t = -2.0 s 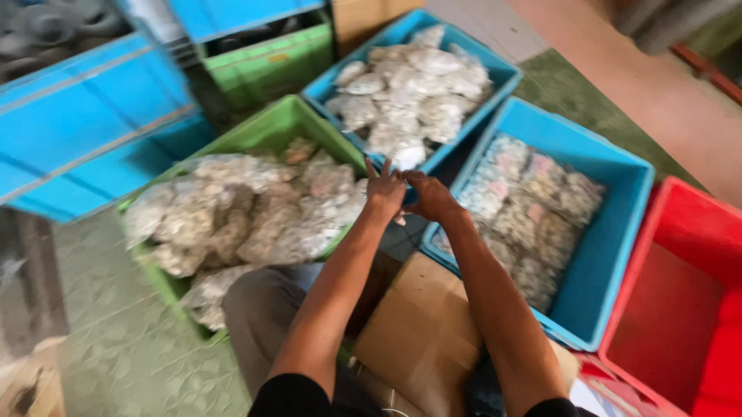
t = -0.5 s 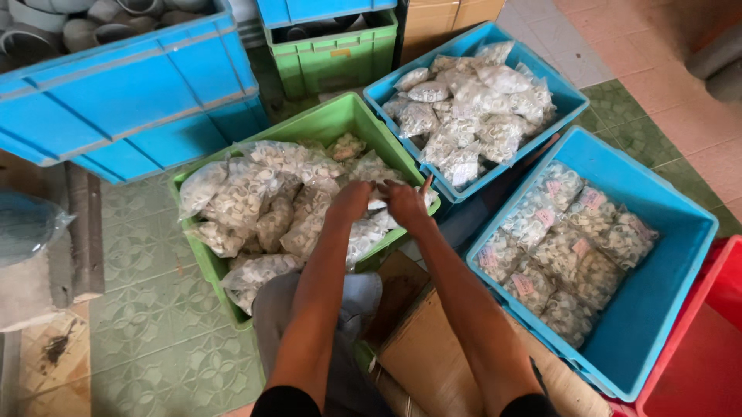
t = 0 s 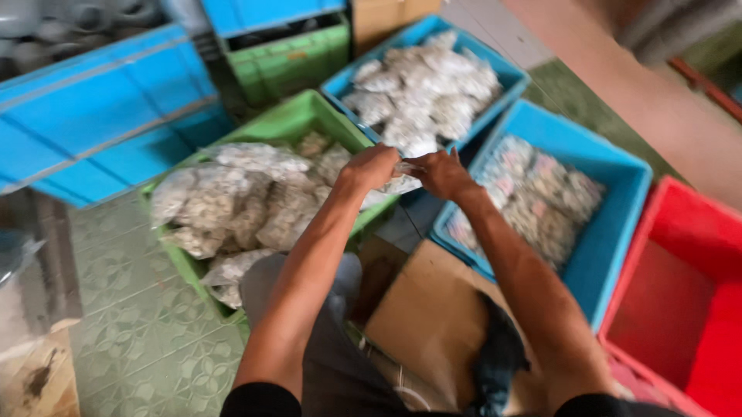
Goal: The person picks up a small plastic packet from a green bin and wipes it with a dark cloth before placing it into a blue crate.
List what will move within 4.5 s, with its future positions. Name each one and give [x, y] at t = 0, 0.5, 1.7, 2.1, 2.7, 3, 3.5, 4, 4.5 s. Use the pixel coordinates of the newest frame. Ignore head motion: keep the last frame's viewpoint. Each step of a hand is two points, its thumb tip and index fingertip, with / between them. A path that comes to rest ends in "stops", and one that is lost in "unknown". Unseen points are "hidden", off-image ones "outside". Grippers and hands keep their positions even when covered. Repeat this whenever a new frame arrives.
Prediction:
small clear plastic packet of white parts: [401, 178] [486, 257] [480, 310] [473, 309] [480, 298] [471, 299] [471, 299] [463, 297] [472, 297]
dark cloth: [497, 353] [497, 353] [509, 370] [527, 297] [479, 313] [488, 301] [489, 301] [481, 312] [489, 305]
left hand: [393, 178]/[393, 180] [491, 262]/[484, 250] [470, 305]/[500, 294] [481, 334]/[488, 284] [436, 308]/[472, 282] [453, 337]/[476, 283] [435, 318]/[478, 281] [436, 324]/[477, 283] [458, 295]/[485, 280]
right hand: [407, 175]/[402, 166] [492, 258]/[490, 253] [488, 386]/[491, 331] [518, 310]/[528, 290] [465, 332]/[459, 313] [492, 329]/[497, 292] [489, 322]/[494, 290] [482, 334]/[485, 297] [492, 324]/[499, 290]

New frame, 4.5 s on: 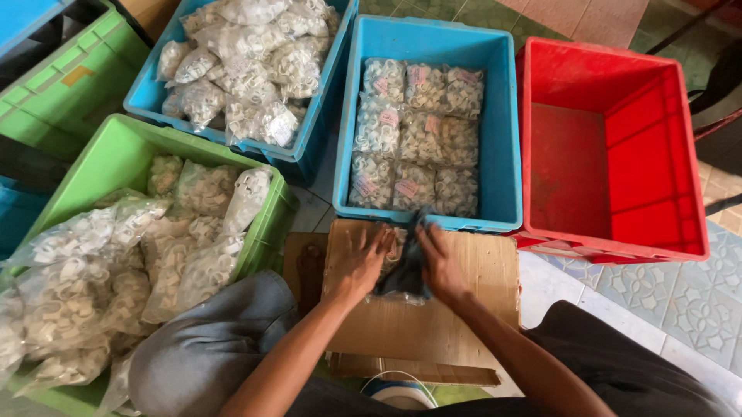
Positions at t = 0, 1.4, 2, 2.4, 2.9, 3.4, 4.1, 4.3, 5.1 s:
small clear plastic packet of white parts: [394, 255] [393, 257] [383, 273] [396, 273] [404, 273] [384, 277] [392, 270] [390, 269] [395, 263]
dark cloth: [406, 264] [398, 280] [401, 275] [432, 289] [429, 254] [423, 289] [442, 290] [428, 281] [427, 281]
left hand: [382, 259]/[398, 233] [378, 288]/[387, 240] [391, 293]/[393, 234] [385, 267]/[397, 242] [412, 295]/[389, 241] [391, 307]/[382, 253] [389, 290]/[394, 247] [388, 296]/[395, 250] [388, 272]/[397, 245]
right hand: [425, 269]/[416, 235] [423, 288]/[403, 260] [415, 281]/[407, 246] [439, 280]/[432, 252] [423, 278]/[435, 243] [419, 284]/[418, 265] [434, 288]/[434, 280] [424, 275]/[430, 243] [414, 267]/[420, 244]

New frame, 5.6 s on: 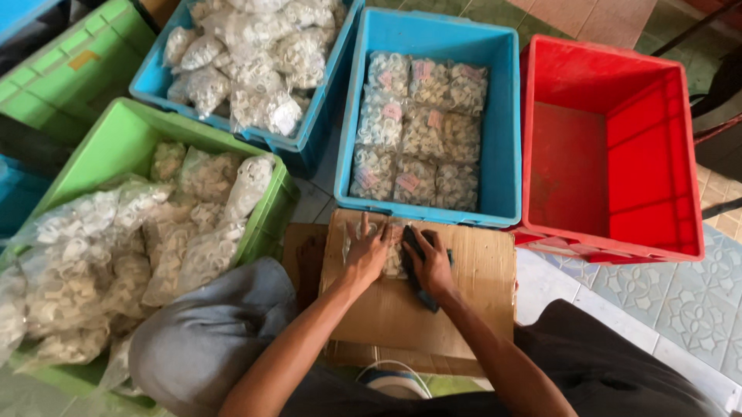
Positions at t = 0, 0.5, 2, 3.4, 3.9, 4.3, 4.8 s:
small clear plastic packet of white parts: [391, 253] [395, 250] [381, 255] [388, 259] [391, 257] [398, 268] [394, 250]
dark cloth: [422, 268] [426, 292] [411, 263] [407, 311] [415, 309] [438, 273] [435, 264]
left hand: [381, 255]/[391, 233] [385, 250]/[393, 234] [376, 255]/[377, 232] [368, 271]/[396, 240] [377, 293]/[393, 237] [396, 306]/[409, 245] [418, 274]/[383, 228]
right hand: [405, 251]/[412, 231] [417, 289]/[420, 270] [399, 264]/[407, 249] [397, 315]/[396, 296] [405, 310]/[404, 289] [440, 253]/[450, 242] [433, 253]/[444, 239]

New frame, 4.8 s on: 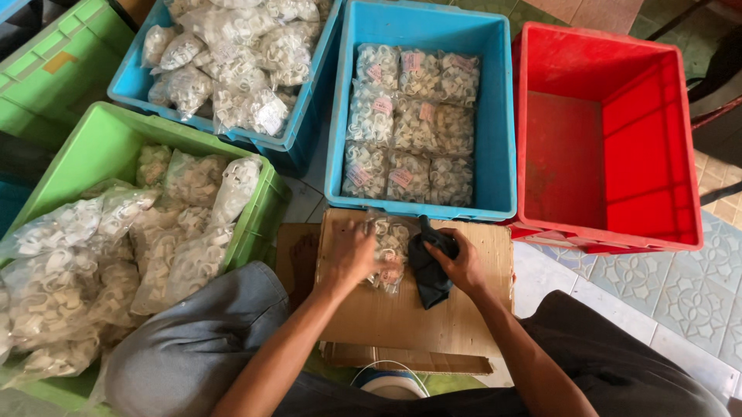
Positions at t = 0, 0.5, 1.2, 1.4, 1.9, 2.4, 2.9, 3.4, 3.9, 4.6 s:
small clear plastic packet of white parts: [386, 253] [385, 251] [381, 253] [388, 249] [383, 253] [383, 254] [384, 260] [387, 255] [369, 250] [369, 258]
dark cloth: [429, 264] [438, 309] [400, 253] [400, 288] [406, 248] [413, 254] [419, 268] [414, 310] [412, 299] [385, 319]
left hand: [410, 277]/[374, 230] [380, 269]/[390, 238] [381, 278]/[382, 226] [378, 296]/[383, 229] [376, 291]/[381, 228] [384, 291]/[387, 227] [380, 263]/[393, 240] [368, 257]/[385, 235] [385, 292]/[370, 233] [360, 258]/[380, 240]
right hand: [426, 253]/[437, 239] [423, 312]/[415, 287] [400, 277]/[392, 253] [403, 314]/[390, 293] [396, 257]/[397, 234] [404, 244]/[407, 227] [418, 257]/[420, 240] [410, 304]/[405, 286] [406, 305]/[396, 281] [385, 338]/[374, 314]

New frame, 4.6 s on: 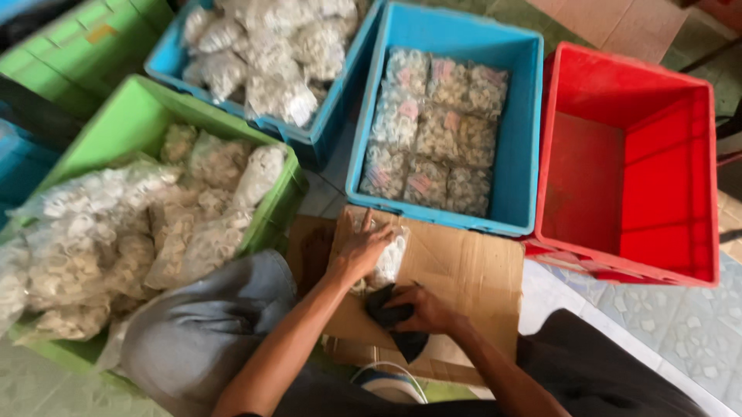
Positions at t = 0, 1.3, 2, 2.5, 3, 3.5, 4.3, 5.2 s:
small clear plastic packet of white parts: [384, 257] [385, 259] [381, 264] [378, 256] [379, 263] [380, 260] [346, 264] [398, 268]
dark cloth: [394, 319] [406, 328] [436, 260] [412, 298] [425, 244] [415, 304] [411, 279] [433, 245]
left hand: [375, 256]/[397, 241] [378, 258]/[393, 242] [382, 265]/[406, 247] [383, 263]/[404, 242] [369, 277]/[402, 234] [382, 251]/[383, 228] [387, 252]/[396, 246] [421, 283]/[410, 235]
right hand: [393, 338]/[384, 313] [406, 341]/[397, 319] [442, 248]/[453, 234] [409, 320]/[412, 295] [426, 234]/[442, 217] [416, 297]/[418, 276] [413, 265]/[414, 247] [438, 247]/[441, 227]

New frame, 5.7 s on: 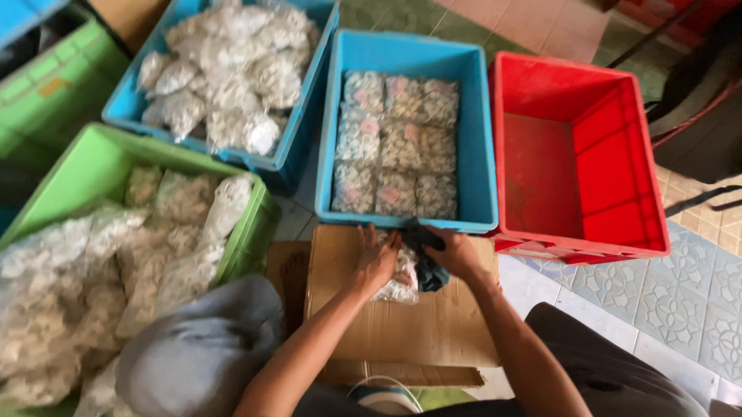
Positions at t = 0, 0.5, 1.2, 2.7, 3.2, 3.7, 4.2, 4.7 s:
dark cloth: [425, 255] [414, 279] [424, 324] [434, 260] [429, 276] [435, 273] [427, 279] [420, 262]
left hand: [414, 288]/[403, 237] [389, 283]/[397, 247] [389, 280]/[396, 252] [388, 300]/[399, 244] [389, 301]/[400, 247] [379, 298]/[396, 247] [384, 290]/[400, 247] [379, 290]/[400, 248]
right hand: [423, 256]/[423, 229] [419, 307]/[412, 287] [427, 335]/[421, 316] [419, 288]/[435, 260] [439, 265]/[436, 246] [445, 266]/[443, 245] [439, 271]/[435, 252] [437, 276]/[428, 256]

